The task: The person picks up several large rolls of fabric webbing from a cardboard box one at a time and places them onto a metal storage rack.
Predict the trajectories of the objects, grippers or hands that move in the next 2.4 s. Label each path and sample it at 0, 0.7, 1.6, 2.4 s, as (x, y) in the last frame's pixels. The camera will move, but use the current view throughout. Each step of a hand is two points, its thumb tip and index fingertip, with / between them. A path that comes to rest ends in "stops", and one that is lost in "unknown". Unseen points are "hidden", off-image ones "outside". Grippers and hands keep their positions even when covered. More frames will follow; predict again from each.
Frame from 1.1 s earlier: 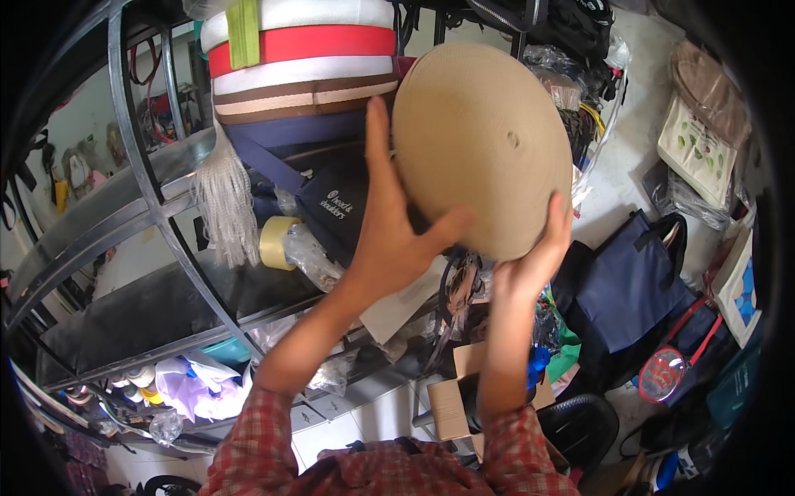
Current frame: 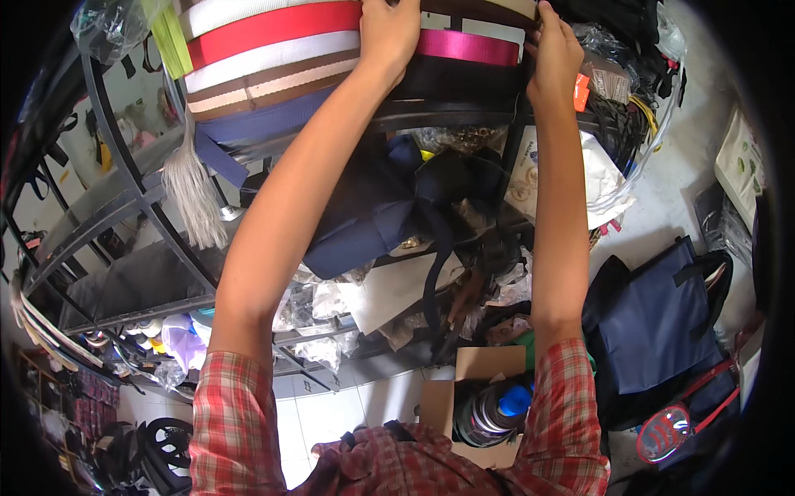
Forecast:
large beige webbing roll: (478, 6) (478, 25) (449, 34) (469, 37)
left hand: outside (449, 6)/(442, 11) (426, 70)/(425, 57) (429, 35)/(425, 26)
right hand: (546, 8)/(529, 10) (509, 43)/(520, 35) (543, 58)/(537, 55) (514, 38)/(511, 23)

